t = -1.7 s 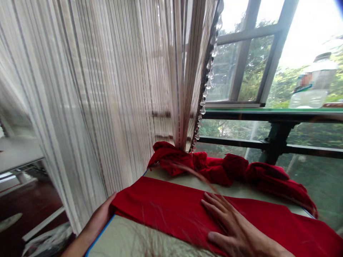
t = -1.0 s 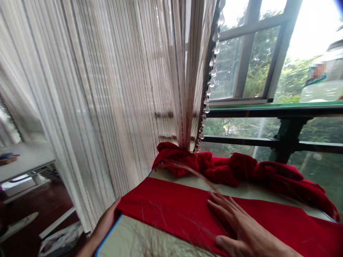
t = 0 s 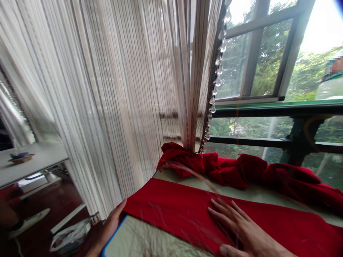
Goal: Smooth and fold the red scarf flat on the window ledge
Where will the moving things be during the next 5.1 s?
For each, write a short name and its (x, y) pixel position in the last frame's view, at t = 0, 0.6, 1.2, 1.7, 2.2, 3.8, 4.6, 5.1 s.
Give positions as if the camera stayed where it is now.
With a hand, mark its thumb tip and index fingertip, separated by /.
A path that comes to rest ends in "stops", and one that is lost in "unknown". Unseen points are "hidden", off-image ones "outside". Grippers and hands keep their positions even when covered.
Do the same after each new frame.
flat red scarf: (217, 219) (217, 220) (217, 220) (218, 221) (219, 220) (202, 206) (214, 204) (213, 204)
left hand: (126, 195)/(129, 196) (125, 196)/(127, 196) (123, 196)/(125, 195) (121, 201)/(125, 202) (192, 223)/(195, 201) (179, 184)/(179, 177) (260, 230)/(246, 198) (299, 252)/(273, 208)
right hand: (214, 246)/(207, 207) (217, 250)/(207, 208) (216, 248)/(208, 208) (220, 246)/(209, 209) (217, 246)/(207, 207) (207, 221)/(201, 199) (268, 180)/(256, 172) (261, 187)/(252, 184)

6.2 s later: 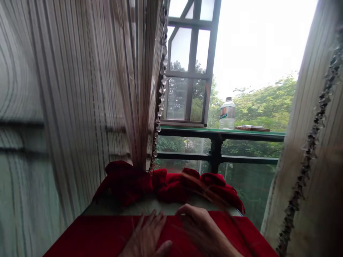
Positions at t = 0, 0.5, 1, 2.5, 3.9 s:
flat red scarf: (158, 236) (161, 248) (160, 242) (168, 238) (168, 238)
left hand: (172, 245)/(168, 218) (171, 245)/(168, 219) (170, 244)/(168, 218) (174, 254)/(170, 223) (175, 255)/(171, 223)

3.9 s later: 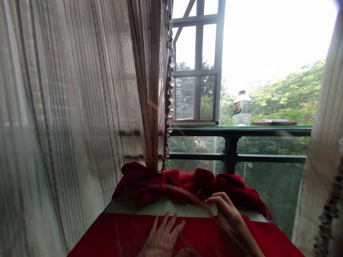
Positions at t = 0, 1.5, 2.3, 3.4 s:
flat red scarf: (185, 237) (185, 237) (185, 237) (177, 241)
right hand: (216, 210)/(207, 205) (212, 207)/(206, 209) (209, 207)/(206, 208) (199, 242)/(184, 224)

